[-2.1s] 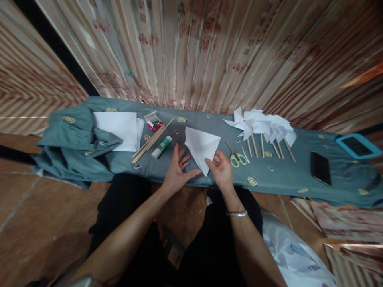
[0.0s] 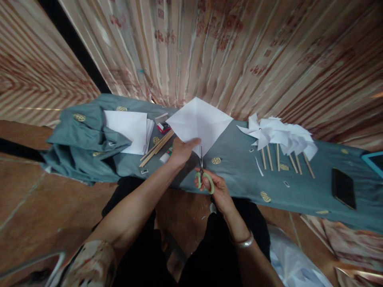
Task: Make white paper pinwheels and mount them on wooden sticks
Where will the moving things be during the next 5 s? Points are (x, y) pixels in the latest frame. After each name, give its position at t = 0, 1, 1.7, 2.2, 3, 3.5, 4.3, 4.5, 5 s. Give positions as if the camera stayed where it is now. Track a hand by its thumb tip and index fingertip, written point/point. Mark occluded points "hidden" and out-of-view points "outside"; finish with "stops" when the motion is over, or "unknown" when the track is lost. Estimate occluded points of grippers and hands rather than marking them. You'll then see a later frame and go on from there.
creased white paper square: (199, 125) (199, 126) (201, 127) (204, 130) (204, 134) (205, 134) (209, 137) (210, 136) (210, 140)
green-handled scissors: (203, 172) (203, 172) (205, 172) (207, 171) (209, 171) stops
left hand: (202, 140)/(196, 132) (202, 141)/(195, 129) (200, 140)/(197, 138) (203, 145)/(200, 143) (204, 149)/(201, 146) (205, 150)/(201, 147) (206, 152)/(203, 152) stops
right hand: (203, 178)/(193, 171) (201, 178)/(195, 171) (201, 178)/(197, 171) (204, 176)/(199, 170) (205, 175)/(201, 169) (205, 174)/(202, 170) (207, 173)/(202, 175) stops

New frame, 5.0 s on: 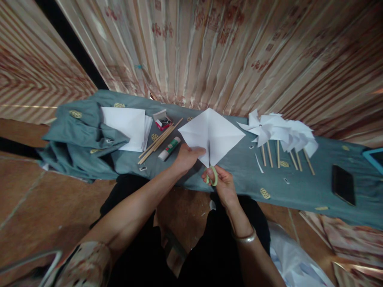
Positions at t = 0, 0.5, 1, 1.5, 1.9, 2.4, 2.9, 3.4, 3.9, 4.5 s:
creased white paper square: (209, 136) (209, 137) (200, 128) (206, 133) (215, 151) (222, 147) (201, 128) (202, 125) (204, 128) (204, 129)
green-handled scissors: (211, 167) (211, 167) (209, 170) (237, 165) (240, 164) (242, 163) (224, 168) (216, 176) stops
left hand: (206, 151)/(204, 150) (206, 151)/(203, 150) (200, 143)/(196, 141) (195, 148)/(195, 146) (202, 154)/(203, 152) (208, 149)/(209, 146) (191, 131)/(191, 130) (189, 129)/(190, 128) (191, 131)/(193, 130) (191, 131)/(194, 131)
right hand: (207, 168)/(202, 174) (205, 169)/(204, 175) (208, 174)/(201, 172) (238, 164)/(228, 161) (227, 164)/(229, 162) (228, 161)/(231, 160) (224, 166)/(214, 165) (213, 178)/(203, 176) (213, 179)/(204, 176) (212, 181)/(204, 178)

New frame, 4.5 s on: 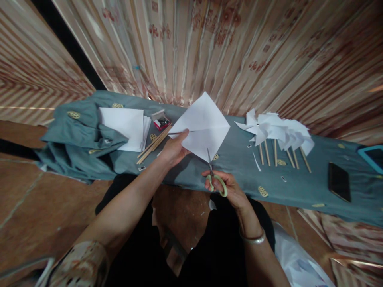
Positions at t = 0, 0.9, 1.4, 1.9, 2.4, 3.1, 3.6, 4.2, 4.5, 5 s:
creased white paper square: (202, 128) (201, 127) (200, 127) (204, 131) (205, 131) (208, 134) (208, 134) (208, 134) (209, 136) (212, 140)
left hand: (189, 131)/(192, 130) (188, 131)/(191, 129) (188, 130)/(190, 128) (191, 133)/(194, 133) (192, 134)/(195, 133) (195, 136)/(197, 136) (194, 136)/(197, 136) (194, 137)/(198, 137) (195, 138)/(198, 139) (199, 140)/(201, 140)

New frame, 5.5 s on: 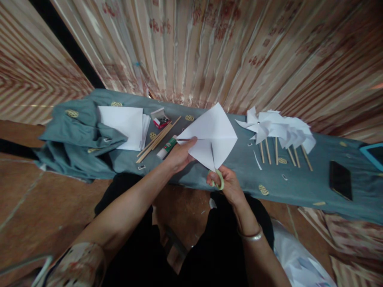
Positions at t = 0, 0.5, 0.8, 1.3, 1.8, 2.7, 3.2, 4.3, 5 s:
creased white paper square: (211, 137) (211, 137) (211, 137) (199, 130) (194, 132) (205, 164) (216, 149) (199, 139) (195, 128)
green-handled scissors: (216, 171) (216, 171) (215, 171) (213, 173) (235, 171) (235, 166) (238, 160) (220, 160) (206, 178)
left hand: (198, 139)/(201, 138) (198, 139)/(200, 137) (199, 138)/(200, 138) (187, 133)/(189, 131) (182, 133)/(183, 129) (196, 149)/(199, 153) (205, 155)/(210, 155) (201, 148)/(196, 142) (198, 138)/(192, 132)
right hand: (206, 174)/(209, 178) (206, 174)/(208, 176) (205, 173)/(208, 176) (209, 179)/(206, 179) (229, 171)/(224, 170) (221, 171)/(226, 164) (224, 159)/(231, 157) (207, 163)/(211, 160) (197, 182)/(198, 183)

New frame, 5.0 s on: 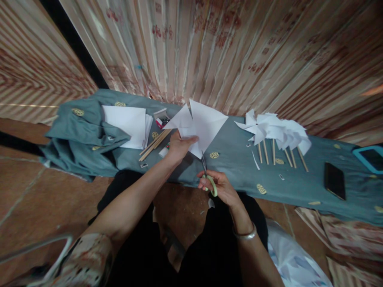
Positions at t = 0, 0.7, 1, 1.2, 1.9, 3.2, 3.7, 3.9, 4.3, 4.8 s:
creased white paper square: (197, 128) (199, 130) (198, 130) (198, 129) (198, 130) (203, 137) (205, 138) stops
left hand: (200, 138)/(194, 132) (202, 141)/(196, 135) (202, 140)/(196, 134) (202, 140)/(196, 134) (200, 141)/(197, 138) (205, 147)/(201, 142) (205, 150)/(201, 145) stops
right hand: (198, 180)/(198, 181) (199, 176)/(198, 179) (198, 177)/(198, 179) (197, 178)/(198, 178) (198, 177)/(200, 177) (200, 174)/(201, 176) stops

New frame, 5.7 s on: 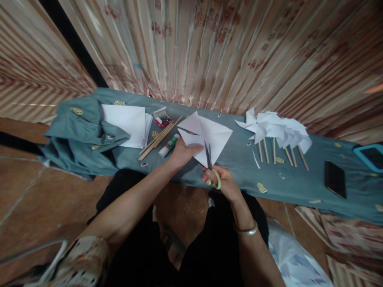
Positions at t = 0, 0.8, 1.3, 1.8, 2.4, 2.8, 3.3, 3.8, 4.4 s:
creased white paper square: (203, 137) (206, 156) (215, 141) (203, 136) (205, 126) (206, 128) (195, 119) (196, 118) (197, 121)
green-handled scissors: (212, 169) (245, 160) (243, 156) (228, 154) (212, 159) (208, 162) (206, 170) stops
left hand: (204, 147)/(199, 140) (196, 162)/(196, 154) (201, 140)/(208, 142) (200, 139)/(200, 133) (199, 131)/(199, 132) (200, 133)/(201, 129) (188, 123)/(186, 119) (187, 123)/(186, 118) (189, 125)/(188, 122)
right hand: (202, 172)/(203, 175) (235, 157)/(231, 157) (230, 154)/(232, 153) (216, 150)/(217, 149) (203, 159)/(203, 166) (201, 162)/(199, 169) (199, 172)/(196, 176) (199, 171)/(197, 171) (199, 170)/(197, 170)

